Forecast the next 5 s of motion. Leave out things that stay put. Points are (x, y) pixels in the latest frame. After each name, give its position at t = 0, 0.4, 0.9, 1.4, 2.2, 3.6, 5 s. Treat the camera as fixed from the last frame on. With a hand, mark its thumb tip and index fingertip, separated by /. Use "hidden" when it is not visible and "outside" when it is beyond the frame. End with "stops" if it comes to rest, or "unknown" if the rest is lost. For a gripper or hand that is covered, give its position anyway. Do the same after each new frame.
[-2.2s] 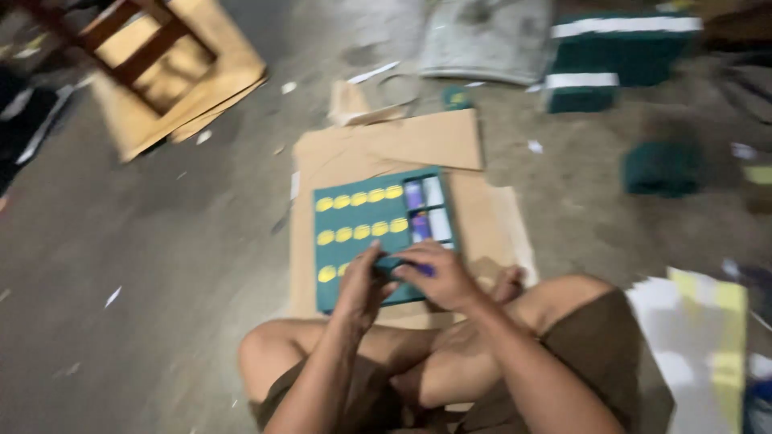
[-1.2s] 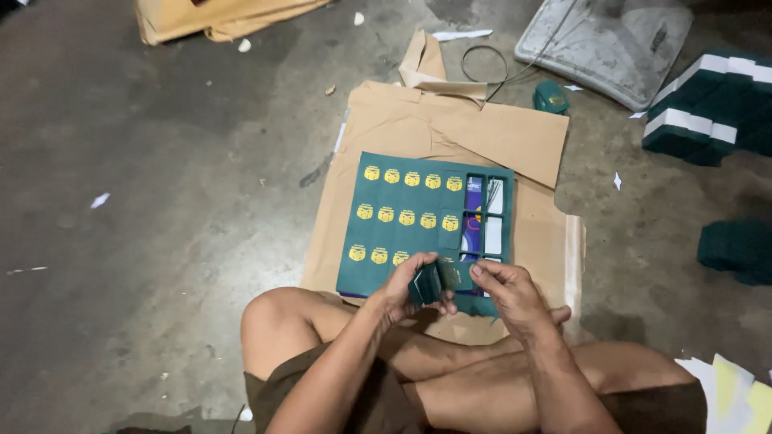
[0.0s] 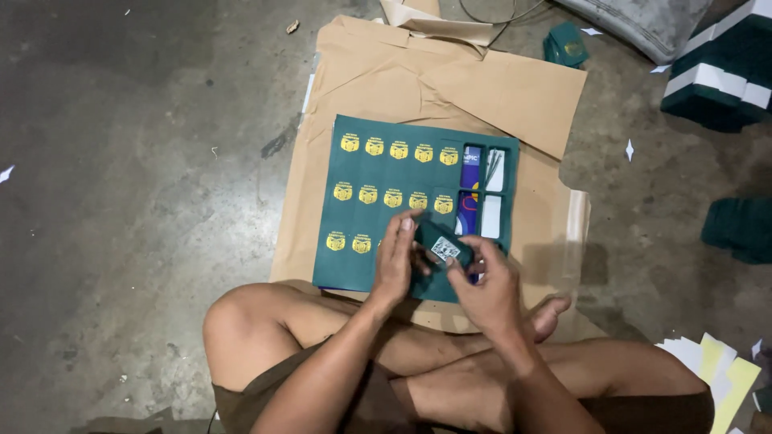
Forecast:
small stack of green cards: (443, 246) (429, 251) (433, 255) (434, 262) (432, 267) (664, 208) (734, 206)
left hand: (405, 222)/(422, 209) (413, 223)/(424, 239) (413, 228)/(425, 246) (417, 235)/(436, 249) (422, 238)/(441, 252) (468, 251)/(473, 217) (474, 266)/(483, 236)
right hand: (450, 261)/(461, 241) (443, 265)/(442, 248) (456, 255)/(451, 250) (466, 252)/(453, 250) (466, 252)/(448, 254) (656, 235)/(674, 238) (705, 221)/(734, 215)

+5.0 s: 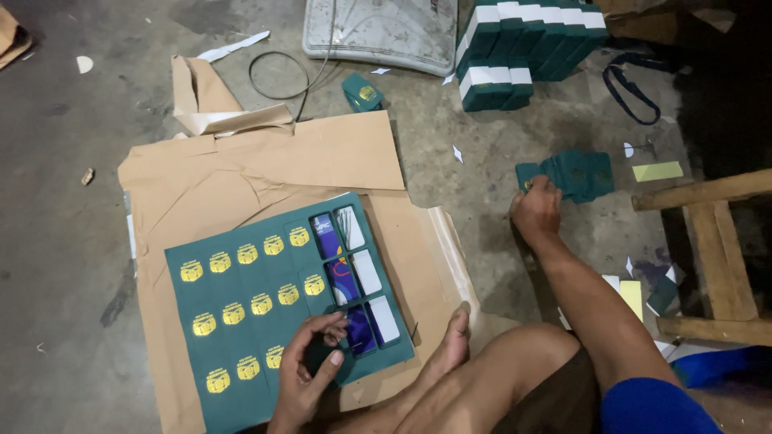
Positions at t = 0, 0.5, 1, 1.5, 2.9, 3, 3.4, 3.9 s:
small stack of green cards: (530, 177) (525, 164) (502, 193) stops
left hand: (340, 353)/(339, 316) (305, 334)/(303, 318) (185, 274)/(173, 269) (166, 300)/(170, 299) (251, 276)/(242, 260) stops
right hand: (519, 196)/(533, 184) (515, 189)/(535, 175) (314, 247)/(312, 226) (305, 237)/(311, 224) (296, 240)/(305, 230) (298, 237)/(309, 234) (300, 222)/(302, 221) (303, 220)/(303, 225)

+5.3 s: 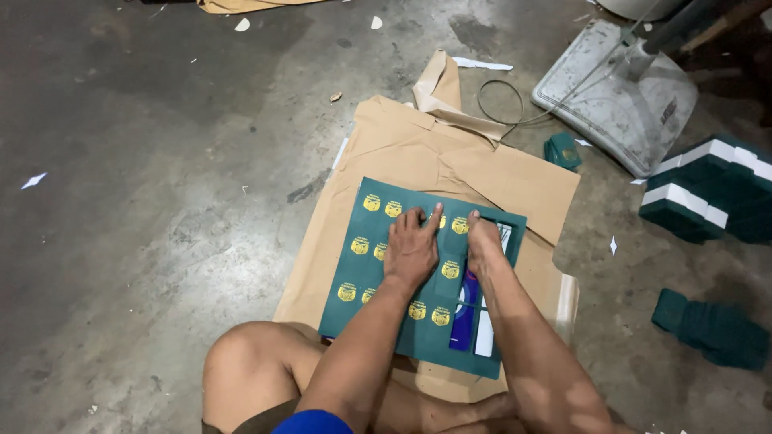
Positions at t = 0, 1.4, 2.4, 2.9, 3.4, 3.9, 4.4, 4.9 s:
small stack of green cards: (461, 228) (457, 236) (451, 230) (451, 231) (439, 207) (380, 256) (383, 258) (452, 298)
left hand: (431, 238)/(441, 207) (428, 237)/(442, 205) (459, 223)/(449, 219) (460, 220)/(456, 215) (438, 199)/(438, 197) (377, 243)/(380, 236) (379, 247)/(385, 241) (439, 305)/(433, 289)
right hand: (473, 210)/(460, 218) (478, 210)/(461, 223) (470, 211)/(456, 218) (488, 250)/(483, 218) (490, 254)/(492, 232) (451, 293)/(468, 272) (459, 279)/(467, 261) (466, 305)/(482, 270)

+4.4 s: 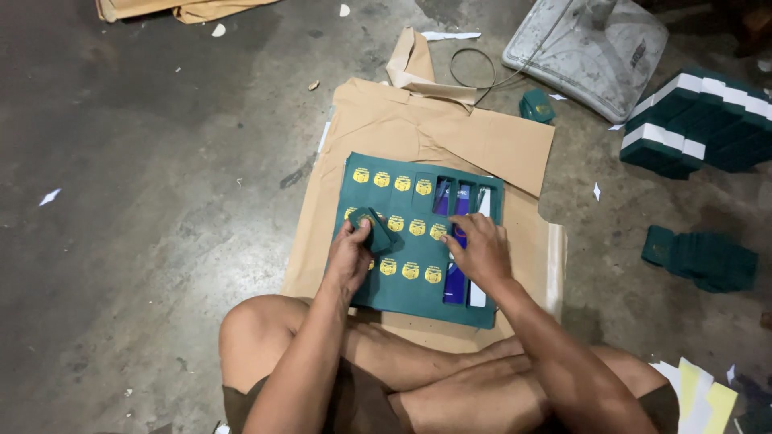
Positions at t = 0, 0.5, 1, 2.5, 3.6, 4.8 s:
small stack of green cards: (372, 230) (437, 257) (427, 253) (415, 260) (427, 250) (424, 263)
left hand: (366, 220)/(372, 214) (425, 264)/(418, 252) (431, 243)/(418, 218) (403, 229)/(438, 261) (407, 231)/(420, 237) (410, 240)/(423, 269)
right hand: (444, 240)/(450, 223) (449, 261)/(461, 227) (438, 249)/(442, 221) (450, 247)/(444, 254) (429, 256)/(436, 232) (451, 251)/(444, 256)

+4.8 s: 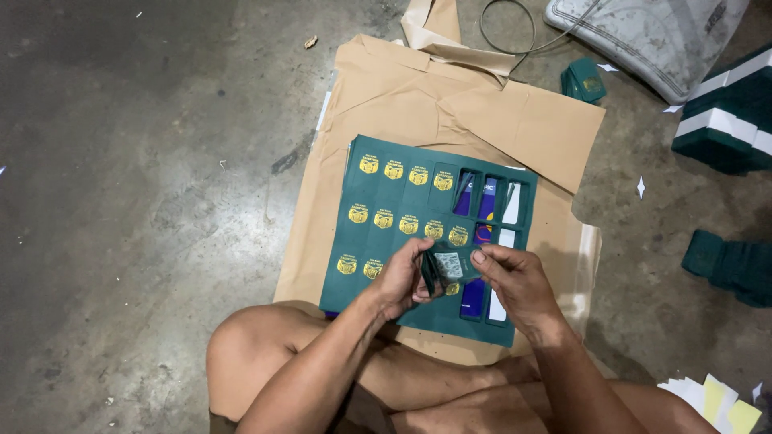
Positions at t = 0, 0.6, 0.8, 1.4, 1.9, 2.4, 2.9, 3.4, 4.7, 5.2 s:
small stack of green cards: (445, 266) (442, 268) (440, 271) (439, 273) (437, 275) (435, 275) (444, 269) (456, 258) (751, 259) (754, 255)
left hand: (429, 238)/(444, 275) (431, 239)/(454, 264) (430, 240)/(454, 263) (431, 243)/(456, 262) (430, 243)/(455, 259) (431, 243)/(455, 260) (437, 240)/(435, 244) (474, 271)/(462, 217) (487, 297)/(490, 230) (485, 294)/(489, 233)
right hand: (478, 256)/(468, 259) (483, 256)/(472, 259) (484, 258)/(472, 260) (484, 259)/(466, 257) (482, 262)/(460, 258) (482, 263)/(459, 257) (472, 272)/(460, 263) (457, 285)/(475, 276) (726, 266)/(759, 270) (708, 254)/(744, 251)

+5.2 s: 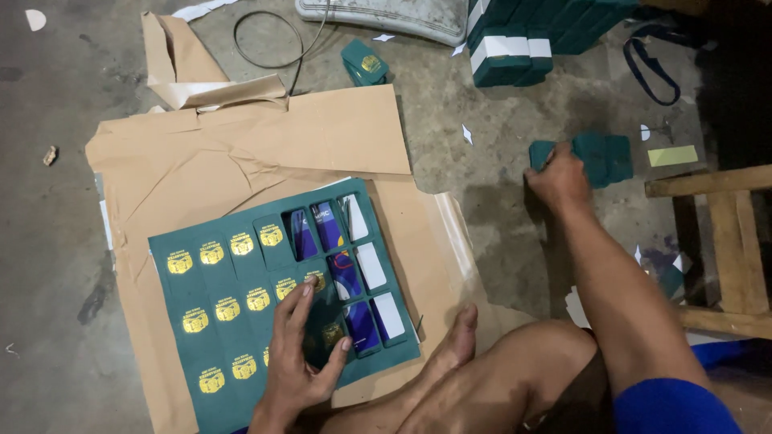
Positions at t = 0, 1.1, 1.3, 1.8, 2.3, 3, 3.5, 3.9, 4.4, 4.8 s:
small stack of green cards: (560, 156) (559, 144) (553, 144) (540, 145) stops
stack of green die-cut sheets with yellow logos: (282, 309) (282, 309) (282, 309) (282, 309) (282, 309) (282, 309) (282, 309) (274, 294) (272, 287) (272, 286)
left hand: (344, 339)/(309, 286) (290, 307)/(278, 282) (242, 304)/(244, 291) (187, 329)/(170, 325) (251, 304)/(239, 291) (283, 293)/(277, 266) (279, 292)/(270, 267) (200, 364)/(185, 363) (169, 311)/(164, 309) (157, 283)/(162, 275)
right hand: (529, 171)/(551, 156) (531, 178)/(555, 164) (508, 169)/(527, 148) (302, 298)/(322, 254) (303, 289)/(318, 253) (322, 247)/(321, 243) (322, 244)/(327, 239) (319, 248)/(324, 240) (316, 242)/(325, 235) (287, 214)/(282, 208)

